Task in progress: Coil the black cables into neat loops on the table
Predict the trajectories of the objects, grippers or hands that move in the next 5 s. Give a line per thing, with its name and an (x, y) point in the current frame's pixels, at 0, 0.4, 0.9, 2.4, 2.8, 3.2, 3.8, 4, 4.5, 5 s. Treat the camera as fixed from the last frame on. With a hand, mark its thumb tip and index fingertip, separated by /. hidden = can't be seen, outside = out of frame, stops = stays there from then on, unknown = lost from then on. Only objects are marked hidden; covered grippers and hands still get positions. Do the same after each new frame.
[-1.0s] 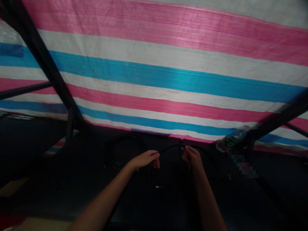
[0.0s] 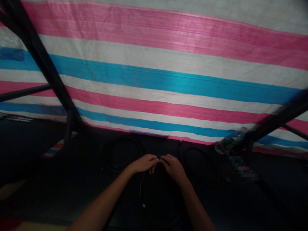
black cable with silver plugs: (161, 183) (171, 172) (172, 170) (164, 170) (163, 175) (161, 184) (161, 184) (162, 177) (163, 170) (164, 168)
left hand: (160, 160)/(157, 166) (159, 160)/(156, 166) (160, 168)/(159, 166) (159, 151)/(159, 151) (156, 149)/(159, 148) (161, 156)/(163, 156) (160, 155)/(162, 151) (157, 151)/(159, 148) (151, 150)/(151, 149) (157, 151)/(156, 146)
right hand: (160, 160)/(158, 159) (177, 151)/(175, 150) (185, 148)/(184, 147) (176, 152)/(171, 152) (177, 154)/(170, 153) (170, 155)/(163, 154) (170, 152)/(168, 154) (175, 150)/(173, 152) (175, 151)/(173, 155) (174, 151)/(174, 149)

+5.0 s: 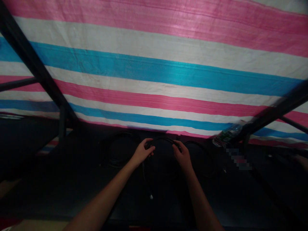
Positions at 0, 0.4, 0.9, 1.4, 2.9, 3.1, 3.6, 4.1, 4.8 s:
black cable with silver plugs: (163, 162) (163, 161) (164, 159) (161, 157) (121, 148) stops
black cable with silver plugs: (198, 158) (198, 158) (198, 158) (198, 158) (198, 158) (198, 158) (198, 158) (198, 158) (186, 154)
left hand: (156, 146)/(154, 141) (155, 142)/(154, 145) (154, 142)/(154, 144) (147, 137)/(147, 146) (100, 144)/(108, 138) (102, 149)/(110, 144) (106, 149)/(112, 145) (168, 166)/(174, 164) (168, 164)/(166, 167)
right hand: (172, 145)/(172, 143) (169, 148)/(170, 143) (175, 143)/(175, 149) (178, 142)/(175, 140) (144, 146)/(138, 142) (142, 149)/(136, 145) (155, 144)/(151, 139) (179, 155)/(179, 150) (180, 161)/(186, 169)

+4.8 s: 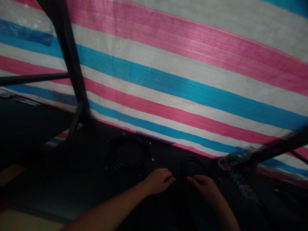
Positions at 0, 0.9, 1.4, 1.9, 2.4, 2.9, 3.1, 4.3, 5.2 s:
black cable with silver plugs: (196, 172) (197, 165) (195, 167) (193, 168) (191, 167) (189, 169) (187, 170) (188, 173) (187, 175)
left hand: (175, 178)/(172, 181) (172, 178)/(167, 183) (169, 177)/(168, 179) (170, 187)/(168, 187) (166, 176)/(159, 181) (169, 181)/(165, 180) (171, 187)/(167, 187) (172, 192)/(167, 192) (171, 185)/(161, 186)
right hand: (187, 177)/(192, 188) (185, 160)/(186, 169) (177, 162)/(180, 171) (167, 172)/(169, 180) (182, 168)/(182, 173) (171, 177)/(174, 187) (166, 180)/(169, 188) (175, 189)/(179, 200) (183, 189)/(185, 199)

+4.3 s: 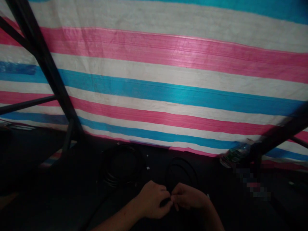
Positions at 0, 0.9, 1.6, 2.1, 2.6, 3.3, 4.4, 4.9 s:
black cable with silver plugs: (181, 179) (180, 182) (177, 184) (183, 182) (183, 187) (183, 179) (181, 182) (184, 182)
left hand: (170, 203)/(165, 203) (167, 195)/(157, 198) (166, 193)/(153, 198) (163, 183)/(153, 192) (173, 201)/(172, 199) (160, 179)/(148, 187) outside/(176, 208) (164, 207)/(165, 207)
right hand: (171, 199)/(178, 211) (180, 197)/(185, 210) (179, 201)/(182, 208) (190, 190)/(191, 198) (182, 196)/(184, 203) (194, 171)/(205, 182) (178, 168)/(187, 180) (196, 164)/(201, 176)

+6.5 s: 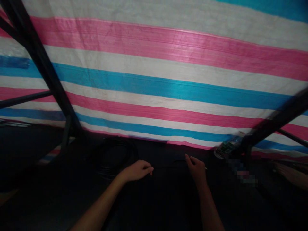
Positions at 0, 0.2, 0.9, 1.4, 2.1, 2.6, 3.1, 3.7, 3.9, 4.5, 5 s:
black cable with silver plugs: (177, 167) (167, 168) (174, 165) (166, 161) (170, 161) (171, 165) (172, 162) (172, 162) (173, 166) (175, 169) (184, 171)
left hand: (154, 169)/(152, 177) (164, 176)/(163, 178) (154, 173)/(148, 181) (164, 178)/(160, 179) (148, 160)/(138, 167) (157, 169)/(152, 173) (153, 162)/(145, 171) (144, 153)/(136, 163) (154, 163)/(148, 171) (159, 172)/(153, 177) (155, 173)/(150, 180)
right hand: (185, 156)/(191, 167) (173, 160)/(180, 170) (189, 156)/(195, 167) (175, 159)/(183, 169) (192, 156)/(199, 166) (182, 157)/(191, 168) (189, 156)/(197, 167) (197, 155)/(201, 165) (187, 156)/(191, 165) (190, 155)/(192, 162) (215, 159)/(213, 164)

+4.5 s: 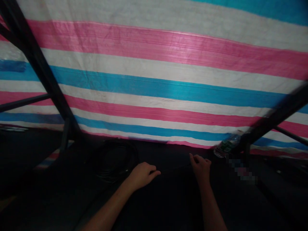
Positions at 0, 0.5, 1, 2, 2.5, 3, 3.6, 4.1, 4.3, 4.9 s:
black cable with silver plugs: (176, 169) (185, 170) (174, 150) (170, 167) (172, 162) (177, 162) (171, 178) (173, 185) (175, 188) (178, 179)
left hand: (160, 173)/(155, 178) (156, 174)/(152, 181) (158, 163)/(158, 172) (160, 168)/(157, 174) (160, 167)/(159, 173) (164, 180)/(158, 176) (161, 178)/(160, 174) (160, 176)/(156, 173) (158, 174)/(154, 173) (164, 179)/(155, 178)
right hand: (191, 155)/(192, 162) (215, 157)/(213, 163) (185, 155)/(179, 159) (168, 163)/(168, 155) (181, 155)/(180, 156) (196, 151)/(194, 155) (170, 161)/(169, 156) (161, 173)/(157, 175) (161, 168)/(158, 172) (176, 157)/(173, 159)

